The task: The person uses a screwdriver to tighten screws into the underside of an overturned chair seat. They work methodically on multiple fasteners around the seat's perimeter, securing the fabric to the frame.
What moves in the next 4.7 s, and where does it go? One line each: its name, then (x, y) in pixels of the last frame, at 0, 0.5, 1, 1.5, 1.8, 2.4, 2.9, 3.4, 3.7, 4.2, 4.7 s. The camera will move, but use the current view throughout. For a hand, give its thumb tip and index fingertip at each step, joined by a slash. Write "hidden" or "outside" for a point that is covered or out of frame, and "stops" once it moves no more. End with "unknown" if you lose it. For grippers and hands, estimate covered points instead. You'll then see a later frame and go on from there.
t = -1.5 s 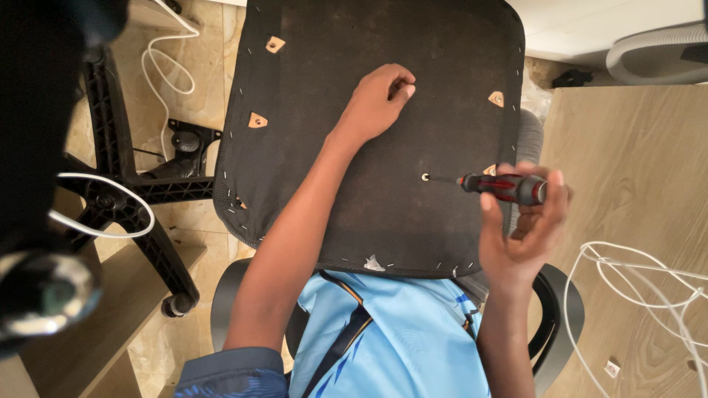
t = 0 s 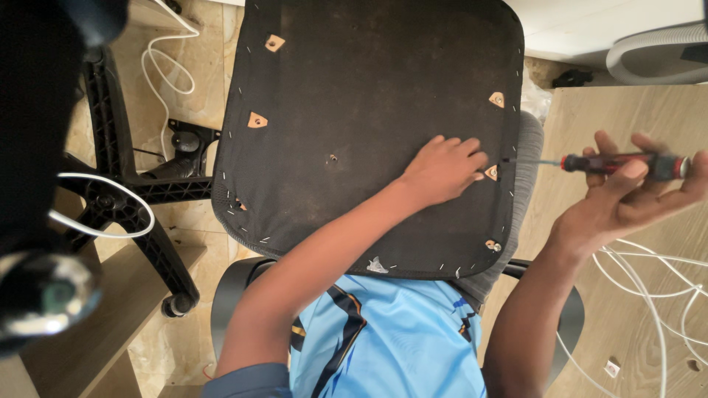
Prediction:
red and black screwdriver: (606, 165) (622, 134) (600, 88) (578, 76) (581, 80) (586, 60) (576, 31) (586, 47) (575, 54) (600, 74) (587, 78)
black fabric chair seat: (371, 133) (371, 133) (371, 133) (374, 123) (373, 123) (373, 123) (373, 122) (370, 123) (370, 125) (386, 122) (396, 118)
left hand: (479, 178)/(477, 167) (499, 170)/(497, 167) (487, 127)/(490, 121) (507, 95)/(509, 92) (502, 93)/(502, 90) (508, 87)/(503, 84) (506, 88)/(506, 80) (499, 91)/(503, 89) (497, 107)/(503, 104) (515, 150)/(523, 140) (507, 125)/(523, 107)
right hand: (632, 170)/(694, 164) (648, 137)/(694, 125) (621, 80)/(681, 55) (583, 66)/(626, 44) (590, 64)/(648, 46) (593, 52)/(642, 23) (566, 47)/(631, 1) (580, 66)/(646, 18) (569, 69)/(638, 21) (590, 93)/(653, 60) (578, 109)/(636, 71)

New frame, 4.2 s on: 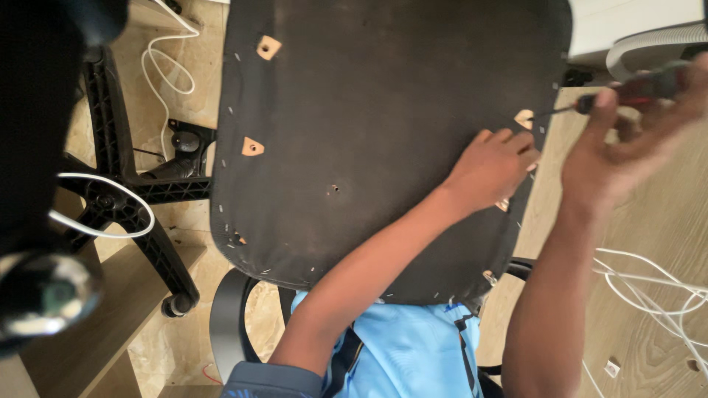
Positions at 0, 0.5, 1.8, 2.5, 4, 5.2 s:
red and black screwdriver: (617, 98) (605, 105) (620, 113) (616, 119) (612, 106) (612, 105)
left hand: (523, 170)/(531, 159) (516, 144)/(533, 127) (512, 133)/(526, 113) (518, 150)/(529, 141) (520, 133)/(527, 119) (520, 132)/(526, 119)
right hand: (605, 116)/(677, 89) (593, 135)/(659, 103) (617, 127)/(686, 111) (617, 136)/(686, 120) (607, 132)/(680, 109) (608, 125)/(679, 109)

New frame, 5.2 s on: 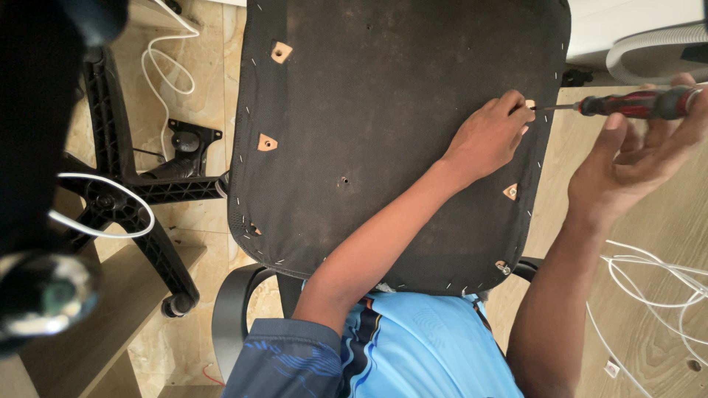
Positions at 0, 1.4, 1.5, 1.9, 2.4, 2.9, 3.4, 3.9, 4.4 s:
right hand: (612, 125)/(687, 111) (607, 126)/(690, 102) (605, 131)/(690, 107) (610, 132)/(688, 112) (616, 124)/(697, 111) (619, 132)/(695, 113) (616, 123)/(704, 96) (614, 117)/(690, 105) (609, 119)/(693, 95)

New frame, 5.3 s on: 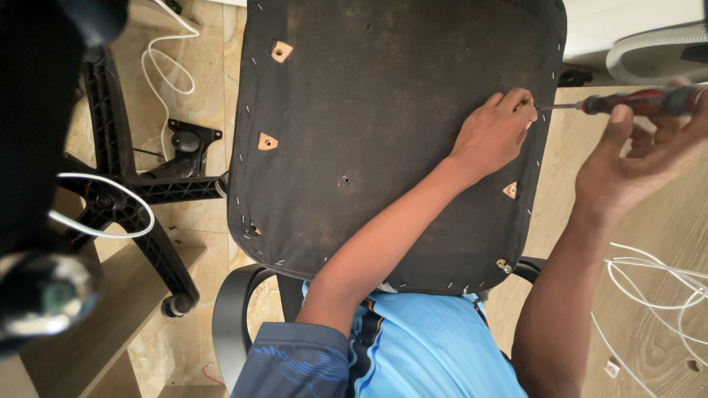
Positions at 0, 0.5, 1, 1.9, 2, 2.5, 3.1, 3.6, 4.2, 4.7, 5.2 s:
red and black screwdriver: (619, 104) (623, 103) (626, 104) (624, 105) (623, 104) (620, 98) (624, 103) (623, 98) (619, 93) (647, 111) (632, 111)
left hand: (522, 126)/(529, 118) (523, 125)/(529, 117) (523, 125)/(529, 117) (523, 125)/(530, 115) (523, 124)/(529, 116) (524, 123)/(530, 117) (524, 120)/(530, 111) (526, 124)/(531, 120) (527, 117)/(534, 96) (522, 105)/(523, 103) (531, 107)/(530, 101)
right hand: (623, 122)/(698, 108) (630, 123)/(699, 104) (635, 123)/(706, 100) (626, 123)/(698, 106) (624, 120)/(687, 100) (619, 126)/(700, 99) (627, 117)/(704, 98) (627, 120)/(705, 91) (629, 115)/(700, 79) (686, 125)/(686, 122) (651, 126)/(695, 108)

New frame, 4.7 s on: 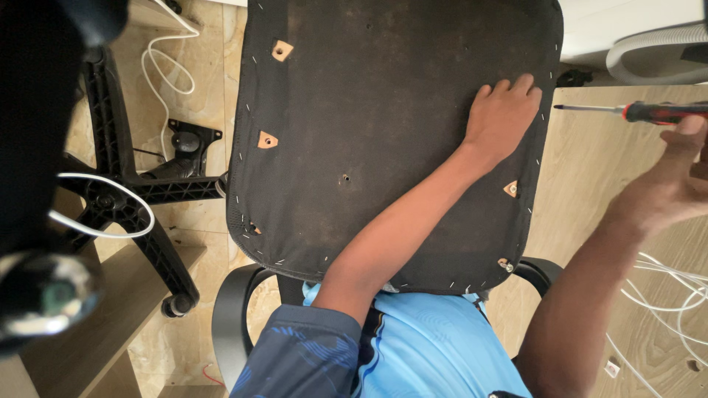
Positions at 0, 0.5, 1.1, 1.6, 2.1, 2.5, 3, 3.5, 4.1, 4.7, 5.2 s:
red and black screwdriver: (647, 112) (633, 111) (628, 101) (624, 90) (624, 85) (623, 88) (627, 94) stops
left hand: (522, 106)/(524, 103) (531, 108)/(530, 101) (532, 109)/(531, 101) (533, 109)/(530, 102) (532, 109)/(529, 103) (531, 109)/(530, 104) (530, 109)/(532, 105) (531, 92)/(536, 85) (529, 96)/(533, 92) stops
right hand: (686, 125)/(686, 122) (651, 126)/(696, 108) (642, 120)/(700, 92) (635, 96)/(706, 57) (631, 102)/outside (624, 105)/(695, 75) (621, 103)/(705, 81) (629, 110)/(702, 81) (643, 115)/(700, 83) (624, 119)/(700, 89) (620, 103)/(706, 86)

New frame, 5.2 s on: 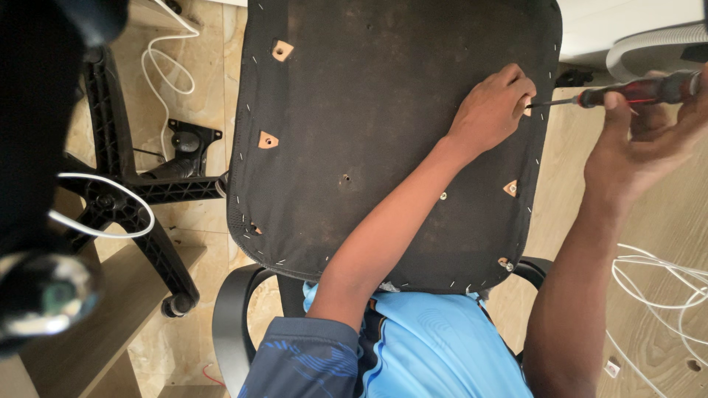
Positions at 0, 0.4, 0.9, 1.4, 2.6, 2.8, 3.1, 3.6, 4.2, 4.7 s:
red and black screwdriver: (617, 95) (614, 90) (616, 96) (615, 99) (598, 105) (585, 105) (568, 99) (583, 145) (523, 159) (537, 189)
black fabric chair seat: (395, 137) (395, 137) (395, 137) (394, 137) (392, 138) (389, 139) (376, 140) (371, 139) (370, 142) (365, 167)
left hand: (525, 96)/(529, 93) (524, 97)/(528, 95) (524, 99)/(529, 95) (524, 99)/(528, 95) (516, 105)/(518, 102) (515, 105)/(517, 99) (502, 103)/(504, 99) (492, 86)/(495, 79) (230, 48)/(210, 63) (211, 85)/(192, 98)
right hand: (614, 100)/(697, 82) (611, 108)/(686, 87) (604, 99)/(690, 88) (610, 116)/(689, 99) (587, 127)/(664, 105) (572, 116)/(647, 93) (551, 103)/(607, 90) (555, 142)/(585, 121) (492, 161)/(522, 144) (500, 193)/(527, 164)

